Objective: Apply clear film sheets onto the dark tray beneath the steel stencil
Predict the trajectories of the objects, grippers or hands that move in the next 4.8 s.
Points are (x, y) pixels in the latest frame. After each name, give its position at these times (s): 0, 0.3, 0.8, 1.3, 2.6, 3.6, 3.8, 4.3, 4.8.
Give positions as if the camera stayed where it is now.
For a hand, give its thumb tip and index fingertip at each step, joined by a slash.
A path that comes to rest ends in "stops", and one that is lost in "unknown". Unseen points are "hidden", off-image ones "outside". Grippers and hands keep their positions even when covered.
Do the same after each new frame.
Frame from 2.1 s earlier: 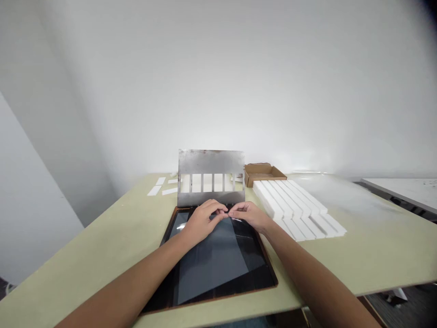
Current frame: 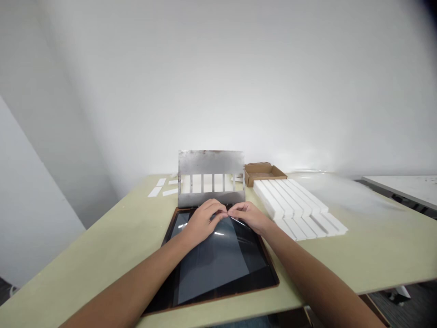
left hand: (225, 213)/(228, 215) (226, 213)/(229, 214) (226, 215)/(228, 217) (227, 216)/(231, 208) (223, 214)/(227, 215) (223, 215)/(227, 217) (223, 215)/(226, 216) (215, 209)/(220, 205) (215, 214)/(222, 209)

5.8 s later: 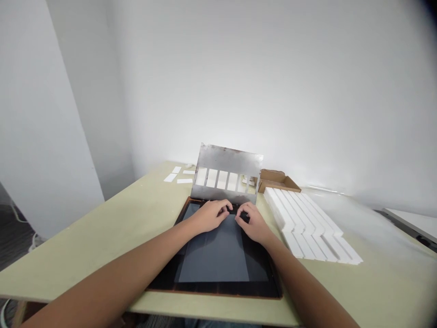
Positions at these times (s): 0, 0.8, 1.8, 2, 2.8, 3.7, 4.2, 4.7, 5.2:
left hand: (227, 213)/(232, 211) (227, 213)/(231, 212) (231, 222)/(237, 216) (231, 223)/(238, 216) (229, 219)/(237, 216) (229, 220)/(236, 215) (229, 222)/(236, 214) (229, 212)/(236, 210) (228, 215)/(234, 216)
right hand: (239, 217)/(239, 218) (239, 220)/(238, 221) (242, 221)/(239, 219) (241, 221)/(240, 220) (237, 224)/(237, 216) (234, 227)/(234, 219) (233, 229)/(234, 223) (237, 228)/(233, 224) (237, 231)/(233, 227)

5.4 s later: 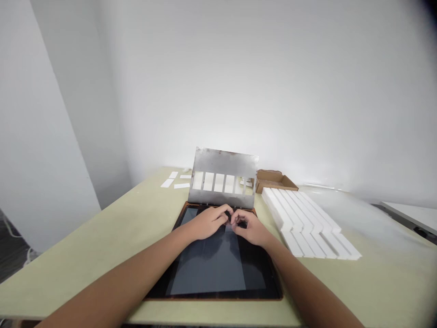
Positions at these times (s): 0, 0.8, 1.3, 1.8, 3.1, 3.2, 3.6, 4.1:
narrow translucent film strip: (234, 251) (235, 248) (235, 248) (235, 249) (233, 245) stops
left hand: (227, 217)/(233, 220) (231, 221)/(236, 210) (229, 230)/(238, 207) (229, 228)/(236, 205) (235, 228)/(237, 208) stops
right hand: (235, 229)/(233, 226) (236, 221)/(233, 220) (238, 212)/(233, 218) (229, 240)/(229, 218) (233, 236)/(230, 224) (233, 238)/(229, 225) (233, 233)/(229, 222) (247, 207)/(229, 212)

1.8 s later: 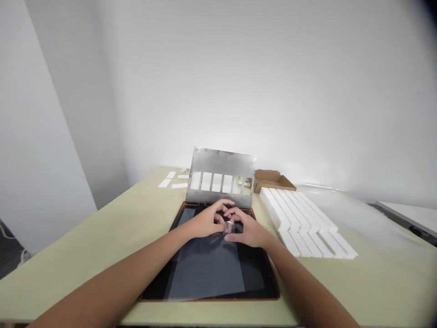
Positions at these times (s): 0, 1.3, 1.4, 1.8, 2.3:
right hand: (227, 240)/(226, 218) (230, 236)/(227, 224) (230, 238)/(227, 225) (231, 233)/(227, 223) (245, 207)/(226, 212)

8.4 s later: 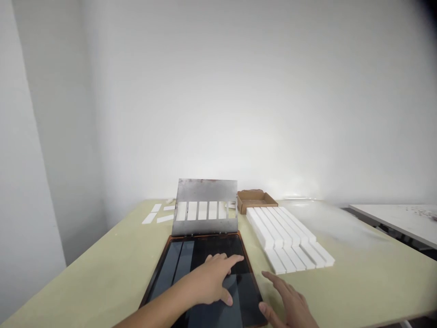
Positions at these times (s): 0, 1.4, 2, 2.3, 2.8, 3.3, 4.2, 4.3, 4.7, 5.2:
clear film sheet with frosted panel: (217, 302) (201, 289) (200, 288) (200, 289) (200, 289) (201, 290) stops
left hand: (241, 308)/(244, 262) (210, 244)/(212, 246) (210, 245)/(210, 248) stops
right hand: (264, 300)/(263, 273) (216, 241)/(215, 246) (214, 244)/(215, 249) (213, 246)/(214, 251) stops

